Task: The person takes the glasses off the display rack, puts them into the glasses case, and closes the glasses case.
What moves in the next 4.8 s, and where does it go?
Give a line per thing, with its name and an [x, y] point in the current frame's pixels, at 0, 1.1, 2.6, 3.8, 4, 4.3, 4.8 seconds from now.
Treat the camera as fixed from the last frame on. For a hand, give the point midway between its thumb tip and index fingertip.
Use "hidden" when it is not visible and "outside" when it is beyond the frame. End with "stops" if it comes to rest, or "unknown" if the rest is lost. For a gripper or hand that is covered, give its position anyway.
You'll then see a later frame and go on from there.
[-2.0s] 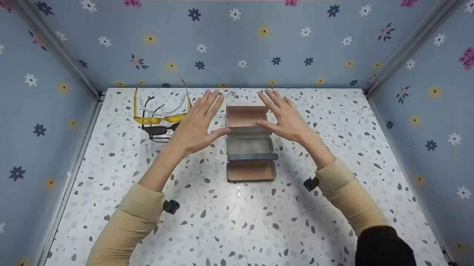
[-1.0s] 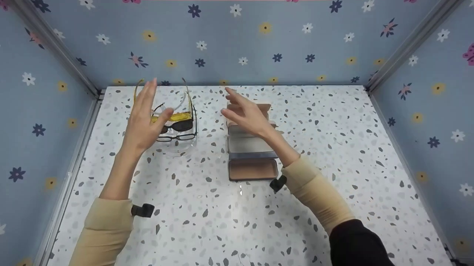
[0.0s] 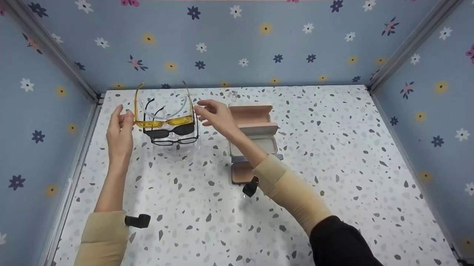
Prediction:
yellow-tinted glasses: [164, 122] [167, 120] [251, 143] [259, 158] stops
left hand: [120, 105] [130, 103] [215, 125] [227, 142] stops
right hand: [191, 102] [189, 101] [270, 123] [278, 138] stops

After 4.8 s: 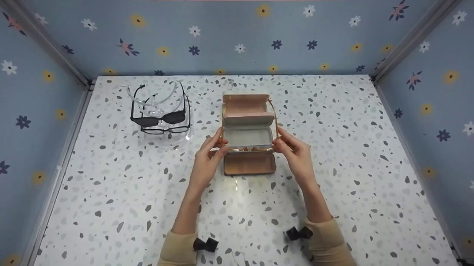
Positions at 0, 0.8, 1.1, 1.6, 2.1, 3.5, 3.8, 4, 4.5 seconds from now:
left hand: [220, 133] [223, 135] [222, 137] [222, 139] stops
right hand: [271, 131] [271, 130] [270, 131] [269, 132] [266, 135] [264, 137] stops

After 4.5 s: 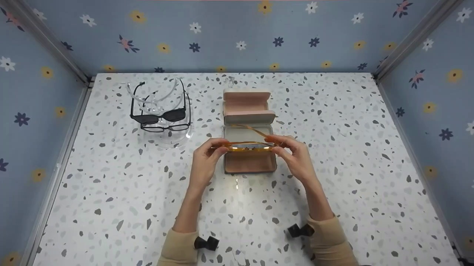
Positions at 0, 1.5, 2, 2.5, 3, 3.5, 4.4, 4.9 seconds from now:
yellow-tinted glasses: [250, 149] [251, 156] [251, 160] stops
left hand: [223, 141] [226, 149] [226, 153] [226, 155] [225, 155] [225, 156] [224, 155] [215, 146]
right hand: [264, 139] [267, 147] [266, 153] [266, 153] [265, 153] [265, 154] [269, 151] [275, 141]

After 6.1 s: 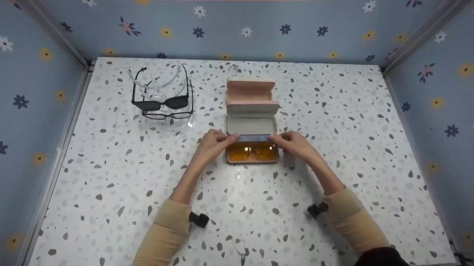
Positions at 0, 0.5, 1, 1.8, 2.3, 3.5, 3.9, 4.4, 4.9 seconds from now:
blue-gray glasses case: [253, 149] [252, 149] [253, 149] [253, 149] [253, 149] [253, 151] [253, 154] [242, 152] [242, 152]
left hand: [229, 136] [229, 135] [227, 136] [227, 139] [228, 141] [228, 147] [227, 148] [228, 149] [218, 137]
right hand: [268, 135] [267, 136] [268, 139] [268, 141] [267, 142] [266, 149] [266, 151] [266, 151] [263, 131]

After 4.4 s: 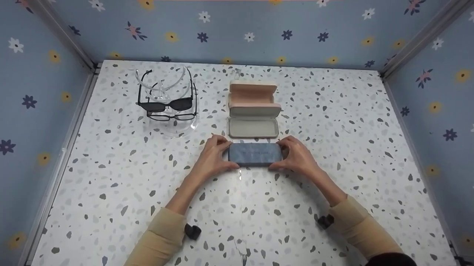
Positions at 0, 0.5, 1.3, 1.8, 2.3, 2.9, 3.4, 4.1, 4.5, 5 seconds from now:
black sunglasses: [167, 105] [167, 105] [167, 105] [167, 105] [167, 105] [168, 105] [168, 105] [170, 118] [178, 130] [193, 142]
left hand: [230, 150] [221, 138] [182, 127] [153, 121] [129, 102] [136, 95] [137, 95] [137, 109] [146, 123] [162, 139]
right hand: [268, 153] [265, 133] [225, 114] [203, 103] [191, 92] [186, 93] [186, 93] [189, 102] [197, 110] [211, 120]

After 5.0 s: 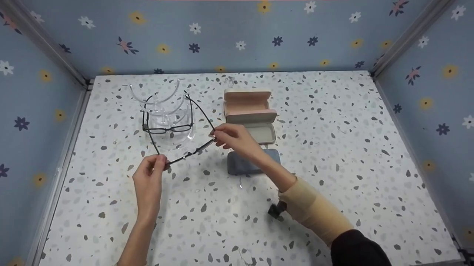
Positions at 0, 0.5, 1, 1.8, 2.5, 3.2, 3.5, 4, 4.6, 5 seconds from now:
black sunglasses: [191, 154] [210, 155] [230, 146] [250, 138] [252, 138] stops
left hand: [160, 153] [182, 149] [200, 136] [219, 128] [220, 128] [221, 129] [222, 129] [225, 130] stops
right hand: [208, 130] [231, 135] [250, 133] [269, 128] stops

